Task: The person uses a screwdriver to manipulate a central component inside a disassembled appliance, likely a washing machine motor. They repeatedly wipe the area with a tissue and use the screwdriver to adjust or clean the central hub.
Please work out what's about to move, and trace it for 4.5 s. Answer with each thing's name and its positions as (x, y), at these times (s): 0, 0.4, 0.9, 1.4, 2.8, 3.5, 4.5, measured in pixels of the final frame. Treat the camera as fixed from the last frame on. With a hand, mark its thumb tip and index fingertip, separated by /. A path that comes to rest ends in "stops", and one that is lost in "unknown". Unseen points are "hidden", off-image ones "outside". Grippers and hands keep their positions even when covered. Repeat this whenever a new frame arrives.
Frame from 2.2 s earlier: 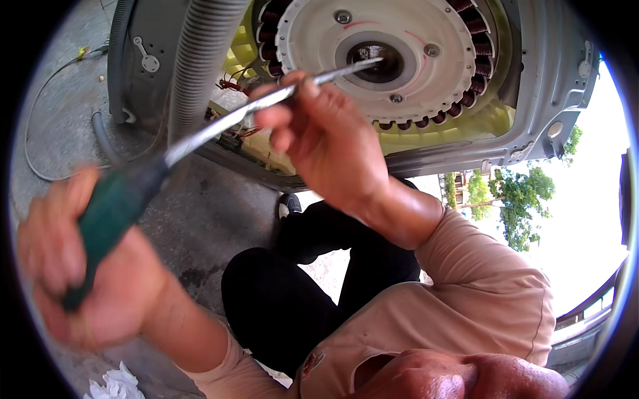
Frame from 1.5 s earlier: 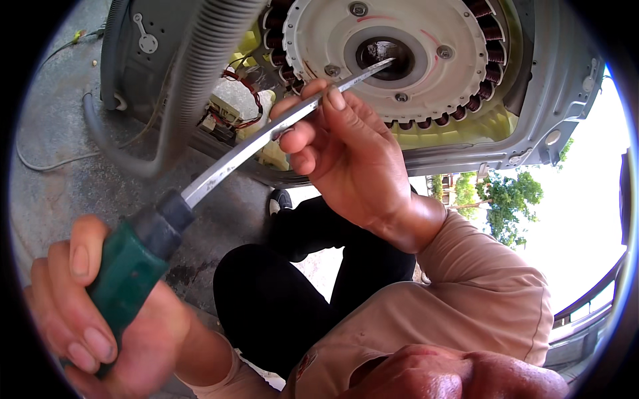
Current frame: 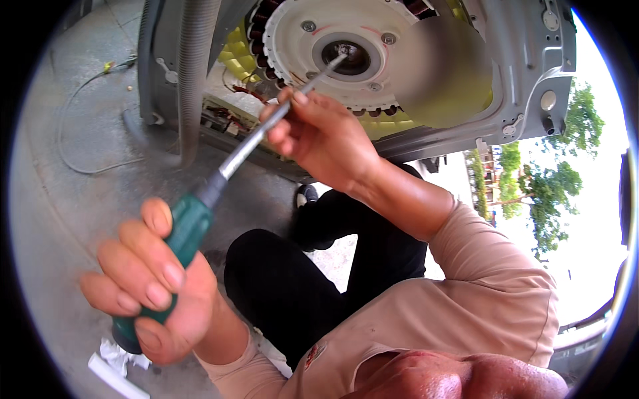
long green-handled screwdriver: (218, 182) (127, 370) (202, 199) stops
small yellow and black screwdriver: hidden (190, 307) (190, 307) hidden (316, 162) (367, 70) (342, 83)
left hand: (158, 337)/(136, 309) outside/(116, 397) (150, 323)/(152, 305) (202, 288)/(188, 281) (273, 217)/(279, 171) (318, 92)/(341, 67) (309, 127)/(315, 94)
right hand: (302, 91)/(281, 100) (265, 277)/(252, 278) (272, 235)/(260, 238) (284, 226)/(270, 225) (304, 269)/(290, 259) stops

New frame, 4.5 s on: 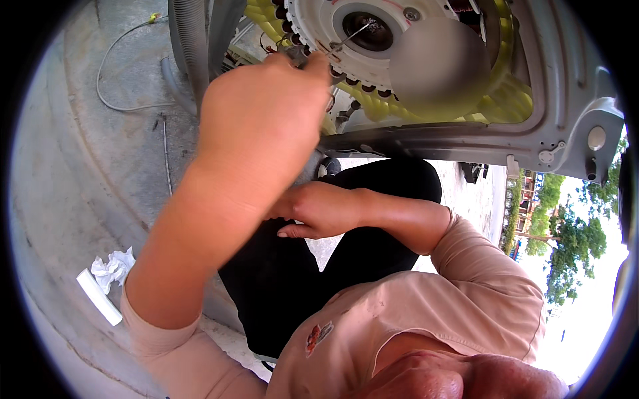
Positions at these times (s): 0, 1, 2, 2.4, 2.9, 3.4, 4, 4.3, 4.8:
small yellow and black screwdriver: (332, 50) (362, 36) (357, 39) (386, 61) hidden hidden hidden hidden hidden
left hand: (297, 92)/(312, 60) (320, 79)/(326, 45) (309, 79)/(325, 43) (333, 107)/(342, 75) (316, 100)/(345, 56) (327, 81)/(337, 48) (324, 103)/(326, 77) (329, 103)/(327, 77) (308, 118)/(312, 86)
right hand: (287, 236)/(273, 219) (280, 232)/(264, 214) (276, 234)/(261, 215) (275, 232)/(260, 212) (275, 230)/(258, 212) stops

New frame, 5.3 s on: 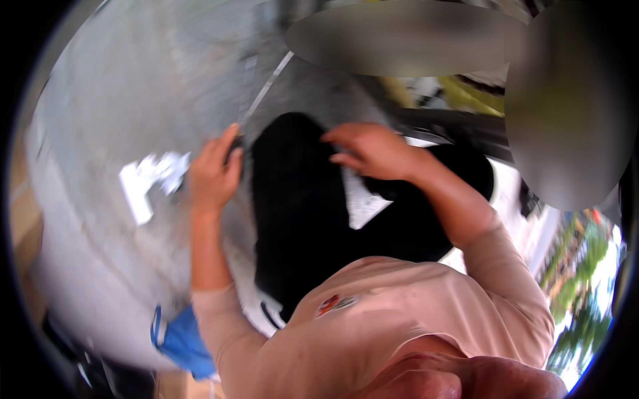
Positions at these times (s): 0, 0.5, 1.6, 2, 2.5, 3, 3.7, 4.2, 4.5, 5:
small yellow and black screwdriver: (250, 112) (227, 160) stops
crumpled white tissue: (163, 172) (157, 175) (464, 10) (466, 16) (480, 35) (470, 16) (246, 89) (463, 15) (445, 1) (469, 17)
left hand: (238, 150)/(237, 126) (190, 169)/(175, 159) (447, 36)/(461, 28) (440, 37)/(441, 20) (449, 28)/(445, 28) (434, 17)/(439, 4) (252, 95)/(250, 89) (437, 45)/(448, 27) (435, 29)/(440, 19) (439, 31)/(449, 22)
right hand: (342, 158)/(333, 139) (346, 159)/(336, 143) (392, 167)/(386, 143) (404, 172)/(398, 148) (410, 184)/(405, 158) (392, 172)/(387, 148) (390, 178)/(385, 156) (389, 175)/(385, 152) (396, 176)/(391, 152) (396, 174)/(391, 150)

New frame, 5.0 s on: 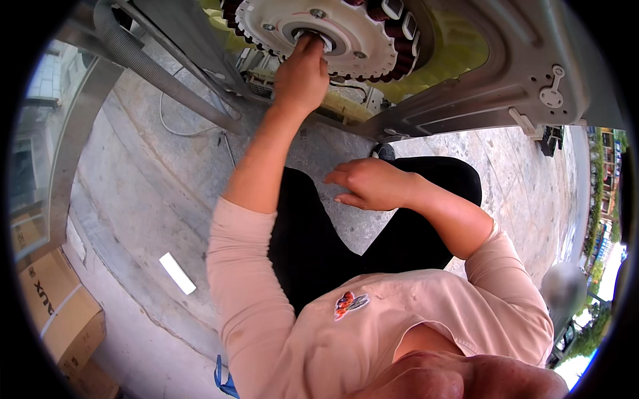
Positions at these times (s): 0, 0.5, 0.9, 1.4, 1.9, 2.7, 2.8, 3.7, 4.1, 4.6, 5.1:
crumpled white tissue: (313, 38) (311, 40) (291, 61) (219, 187) (336, 40) hidden hidden (234, 164) (301, 37) (330, 44) (204, 189)
left hand: (320, 57)/(324, 42) (325, 53)/(329, 44) (286, 80)/(291, 69) (219, 191)/(219, 180) (329, 54)/(325, 39) (330, 40)/(335, 42) (327, 38)/(332, 39) (236, 171)/(236, 164) (313, 56)/(320, 45) (328, 44)/(334, 37) (215, 192)/(217, 181)
right hand: (345, 199)/(333, 181) (345, 201)/(333, 182) (342, 196)/(331, 178) (348, 204)/(340, 188) (337, 205)/(327, 189) (337, 197)/(325, 179) (338, 196)/(326, 178) (345, 210)/(335, 194) (342, 207)/(333, 191) stops

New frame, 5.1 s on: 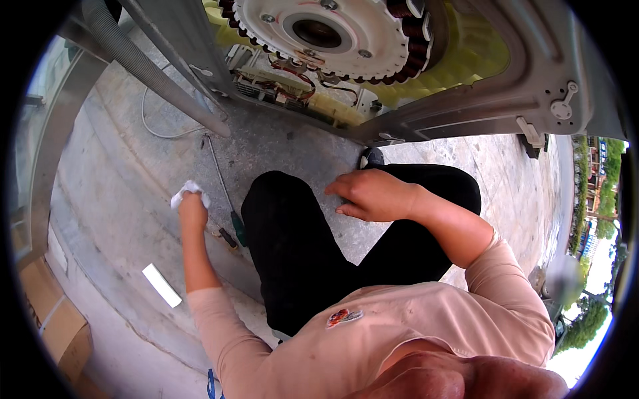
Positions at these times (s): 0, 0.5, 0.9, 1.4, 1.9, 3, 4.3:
crumpled white tissue: (190, 193) (281, 45) (292, 34) (330, 32) (182, 195) (337, 32) hidden
left hand: (201, 195)/(204, 184) (299, 68)/(310, 52) (330, 58)/(329, 36) (316, 49)/(324, 36) (199, 199)/(199, 189) (323, 38)/(330, 31) (323, 63)/(324, 35)

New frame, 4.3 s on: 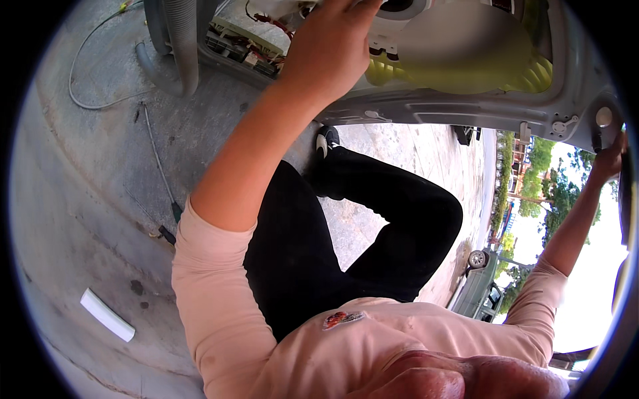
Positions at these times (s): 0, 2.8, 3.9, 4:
long green-handled screwdriver: (168, 190) (264, 273) (274, 122) (289, 110)
left hand: (366, 21)/outside outside unknown

